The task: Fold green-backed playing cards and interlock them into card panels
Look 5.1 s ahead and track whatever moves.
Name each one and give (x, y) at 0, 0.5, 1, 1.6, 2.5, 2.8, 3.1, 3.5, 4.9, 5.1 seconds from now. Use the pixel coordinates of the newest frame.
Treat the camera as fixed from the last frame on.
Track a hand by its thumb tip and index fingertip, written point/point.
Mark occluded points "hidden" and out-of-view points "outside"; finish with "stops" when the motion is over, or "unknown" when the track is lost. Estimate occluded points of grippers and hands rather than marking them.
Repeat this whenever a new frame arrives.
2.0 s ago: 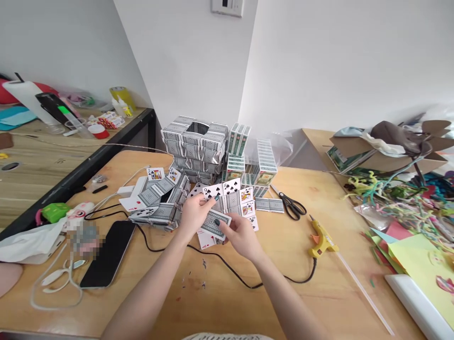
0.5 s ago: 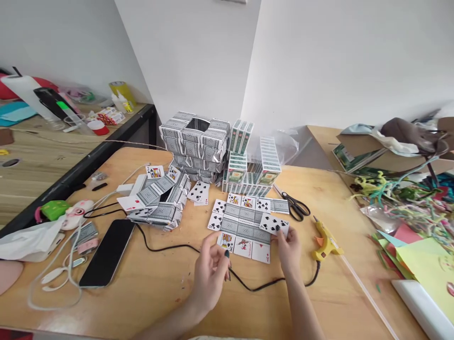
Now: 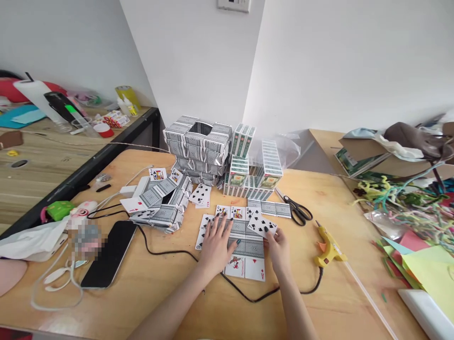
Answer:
interlocked playing card panel: (236, 242) (219, 243) stops
green-backed spade playing card: (262, 226) (254, 223) (254, 228) (255, 226) (255, 227) (254, 226) (253, 226) (252, 225) (248, 226) (246, 224)
left hand: (236, 241)/(234, 221) (230, 230)/(230, 213) (230, 229)/(228, 210) unknown
right hand: (265, 229)/(266, 230) (258, 225)/(259, 226) (258, 227)/(258, 229) (259, 226)/(259, 228) (257, 227)/(263, 238) (257, 228)/(263, 236) (256, 228)/(262, 233) (253, 227)/(260, 231) (248, 229)/(253, 234) (245, 228)/(250, 234)

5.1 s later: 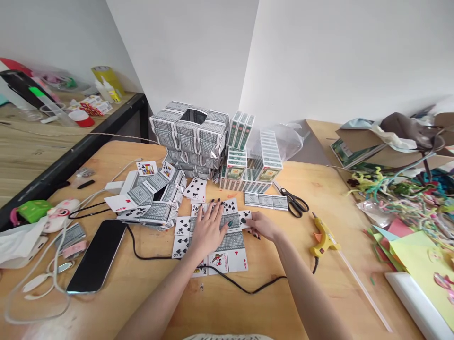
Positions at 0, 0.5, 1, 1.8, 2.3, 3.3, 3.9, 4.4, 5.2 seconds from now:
green-backed black-suit playing card: hidden hidden hidden (197, 193) (245, 215) (256, 234) (255, 236) (253, 235) (250, 236)
left hand: (228, 225)/(225, 205) (230, 226)/(231, 209) (228, 226)/(229, 211) (224, 225)/(231, 211) (229, 226)/(229, 210) (238, 237)/(237, 213) unknown
right hand: (243, 222)/(248, 228) (242, 223)/(247, 228) (220, 202)/(220, 205) (194, 210)/(192, 206) (251, 211)/(248, 208) (260, 230)/(259, 231) (258, 233)/(259, 239) (253, 231)/(256, 237) (249, 231)/(249, 235)

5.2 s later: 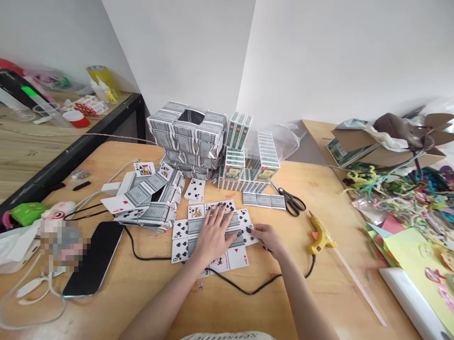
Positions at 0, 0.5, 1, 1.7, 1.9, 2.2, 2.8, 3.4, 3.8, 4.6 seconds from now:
right hand: (248, 230)/(247, 234) (247, 230)/(247, 235) (248, 231)/(245, 229) (248, 232)/(247, 238) (248, 232)/(247, 237) (247, 231)/(246, 238) (246, 234)/(244, 234) (247, 233)/(246, 240) (247, 233)/(257, 245) (261, 226)/(259, 224)

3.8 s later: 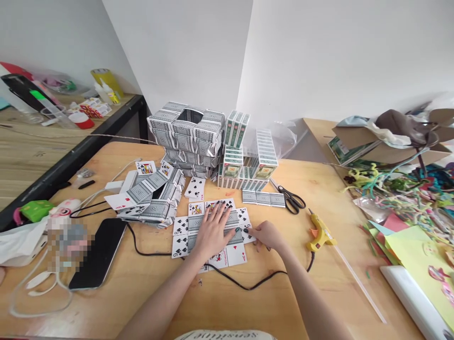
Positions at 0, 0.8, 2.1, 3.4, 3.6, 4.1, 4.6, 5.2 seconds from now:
interlocked playing card panel: (213, 233) (213, 233) (218, 233) (219, 232) (217, 230) (217, 232) (226, 237) (217, 237)
green-backed spade playing card: (243, 216) (243, 216) (232, 199) (232, 198) (231, 198) (234, 202) (239, 203) (215, 197)
green-backed black-suit playing card: (248, 233) (246, 234) (244, 209) (244, 207) (243, 207) (245, 214) (251, 213) (229, 200)
left hand: (234, 230)/(232, 209) (193, 223)/(195, 216) (224, 208)/(222, 199) (211, 208)/(216, 199) (190, 215)/(195, 206) (194, 236)/(190, 216) (205, 230)/(200, 211) (193, 223)/(193, 225)
right hand: (246, 230)/(255, 242) (259, 223)/(258, 222) (249, 232)/(246, 224) (250, 231)/(247, 221) (262, 228)/(260, 221) (251, 230)/(251, 225) (256, 229)/(260, 220) (265, 206)/(261, 200)

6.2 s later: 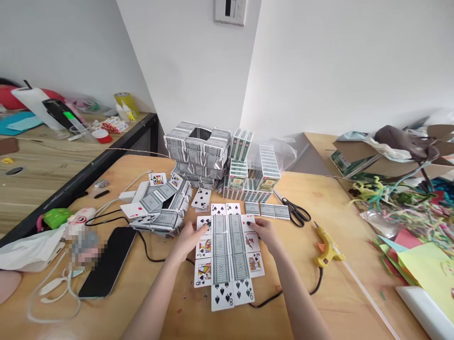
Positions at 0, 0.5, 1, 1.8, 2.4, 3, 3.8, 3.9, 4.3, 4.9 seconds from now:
interlocked playing card panel: (228, 249) (227, 250) (226, 251) (226, 253) (225, 249) (226, 253) (238, 217) (236, 220) (236, 247) (239, 240)
green-backed spade playing card: (219, 210) (220, 211) (223, 211) (224, 212) (223, 211) (222, 218) (201, 212) (200, 219) (202, 236) hidden
green-backed black-suit playing card: (233, 209) (235, 211) (237, 212) (239, 214) (239, 214) (237, 220) (205, 194) (204, 200) (209, 218) (209, 219)
left hand: (206, 226)/(203, 228) (212, 225)/(213, 222) (212, 224)/(213, 225) (218, 222)/(220, 216) (220, 218)/(220, 218) (221, 220)/(220, 220) (211, 219)/(210, 211) (211, 227)/(208, 214) (213, 223)/(213, 221) (210, 226)/(215, 219)
right hand: (249, 223)/(247, 222) (244, 226)/(242, 226) (246, 229)/(244, 229) (243, 221)/(241, 214) (239, 220)/(236, 218) (238, 222)/(237, 223) (269, 218)/(251, 222) (273, 216)/(251, 217) (279, 212)/(259, 209) (214, 240)/(216, 223)

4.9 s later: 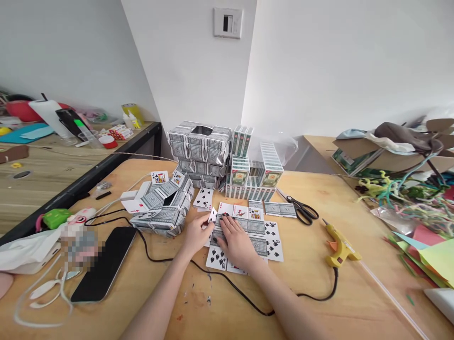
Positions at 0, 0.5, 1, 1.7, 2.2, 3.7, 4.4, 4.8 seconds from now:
interlocked playing card panel: (243, 238) (244, 238) (246, 239) (247, 238) (247, 238) (252, 238) stops
green-backed black-suit playing card: (212, 217) (219, 219) (221, 220) hidden hidden hidden hidden hidden
left hand: (213, 224)/(218, 217) (217, 237)/(225, 217) (216, 240)/(222, 213) (223, 241)/(227, 220) (215, 239)/(220, 213) (217, 240)/(225, 225) (232, 252)/(233, 236) (229, 247)/(234, 237)
right hand: (217, 238)/(219, 221) (220, 240)/(219, 222) (219, 241)/(220, 225) (224, 241)/(223, 218) (220, 239)/(227, 215) (234, 227)/(228, 213) (235, 229)/(226, 221) (234, 232)/(225, 221)

